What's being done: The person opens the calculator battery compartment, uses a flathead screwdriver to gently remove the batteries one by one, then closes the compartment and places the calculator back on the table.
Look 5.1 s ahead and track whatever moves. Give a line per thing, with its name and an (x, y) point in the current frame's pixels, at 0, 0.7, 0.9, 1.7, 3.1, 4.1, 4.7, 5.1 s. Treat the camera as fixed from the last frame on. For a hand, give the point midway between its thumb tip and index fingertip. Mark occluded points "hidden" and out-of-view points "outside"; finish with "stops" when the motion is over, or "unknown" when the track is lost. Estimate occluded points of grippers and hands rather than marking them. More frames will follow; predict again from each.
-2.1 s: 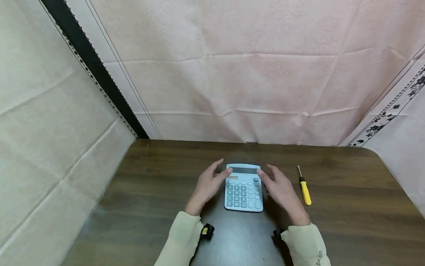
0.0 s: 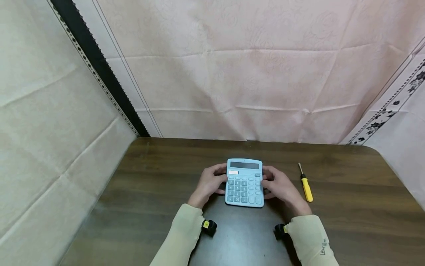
light blue calculator: (244, 183) (245, 180) (245, 180) (246, 176) (246, 173) (245, 171) (246, 169) (246, 168)
left hand: (228, 171) (227, 168) (227, 168) (227, 166) (224, 158) stops
right hand: (258, 175) (259, 173) (260, 172) (261, 168) (261, 167) (264, 161) (264, 156) (265, 157)

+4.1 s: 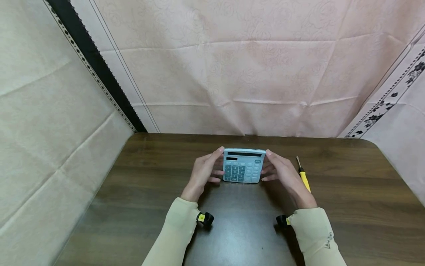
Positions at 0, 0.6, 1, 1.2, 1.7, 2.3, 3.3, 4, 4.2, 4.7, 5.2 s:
light blue calculator: (243, 166) (244, 163) (244, 162) (244, 162) (244, 169) (245, 173) stops
left hand: (222, 153) (222, 151) (223, 152) (223, 152) (228, 157) (229, 165) (231, 169) stops
right hand: (262, 155) (262, 150) (263, 151) (262, 151) (259, 156) (256, 165) (255, 170) stops

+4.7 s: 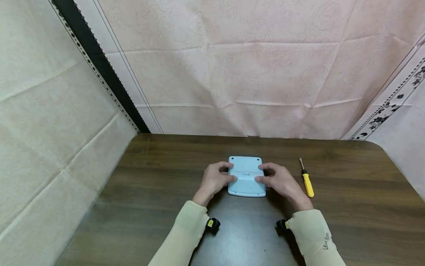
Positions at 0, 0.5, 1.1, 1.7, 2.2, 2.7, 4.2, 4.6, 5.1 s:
right hand: (256, 174) (256, 174) (253, 168) (245, 176) stops

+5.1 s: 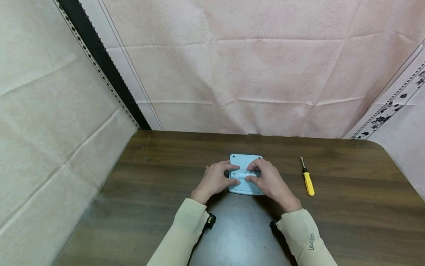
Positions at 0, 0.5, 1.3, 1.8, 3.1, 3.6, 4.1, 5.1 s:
light blue battery cover: (246, 174) (247, 174) (248, 171) (254, 168) (272, 171) (276, 172) (275, 176) (276, 180)
right hand: (246, 175) (246, 173) (248, 171) (256, 167) (273, 166) (276, 167) (275, 171) (275, 174)

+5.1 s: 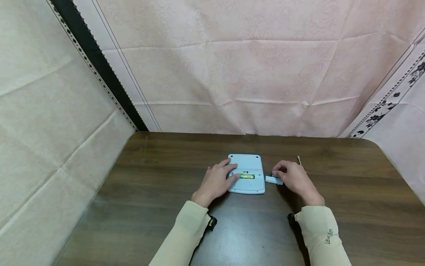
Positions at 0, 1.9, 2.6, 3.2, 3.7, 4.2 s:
yellow-handled screwdriver: (301, 165) (304, 175) (304, 175) (307, 166) (308, 158) (306, 156)
right hand: (273, 173) (302, 180) (305, 185) (310, 173) (314, 156) (313, 151)

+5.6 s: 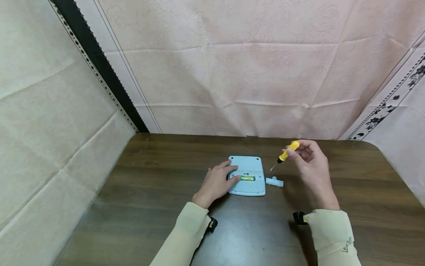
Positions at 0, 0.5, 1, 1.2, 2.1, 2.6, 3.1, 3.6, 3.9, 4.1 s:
yellow-handled screwdriver: (284, 157) (269, 161) (265, 163) (265, 163) (273, 163) (270, 162) (259, 165) (257, 164) (261, 163) (264, 162)
right hand: (289, 148) (274, 153) (268, 156) (268, 156) (280, 155) (276, 153) (260, 158) (257, 158) (263, 156) (266, 154)

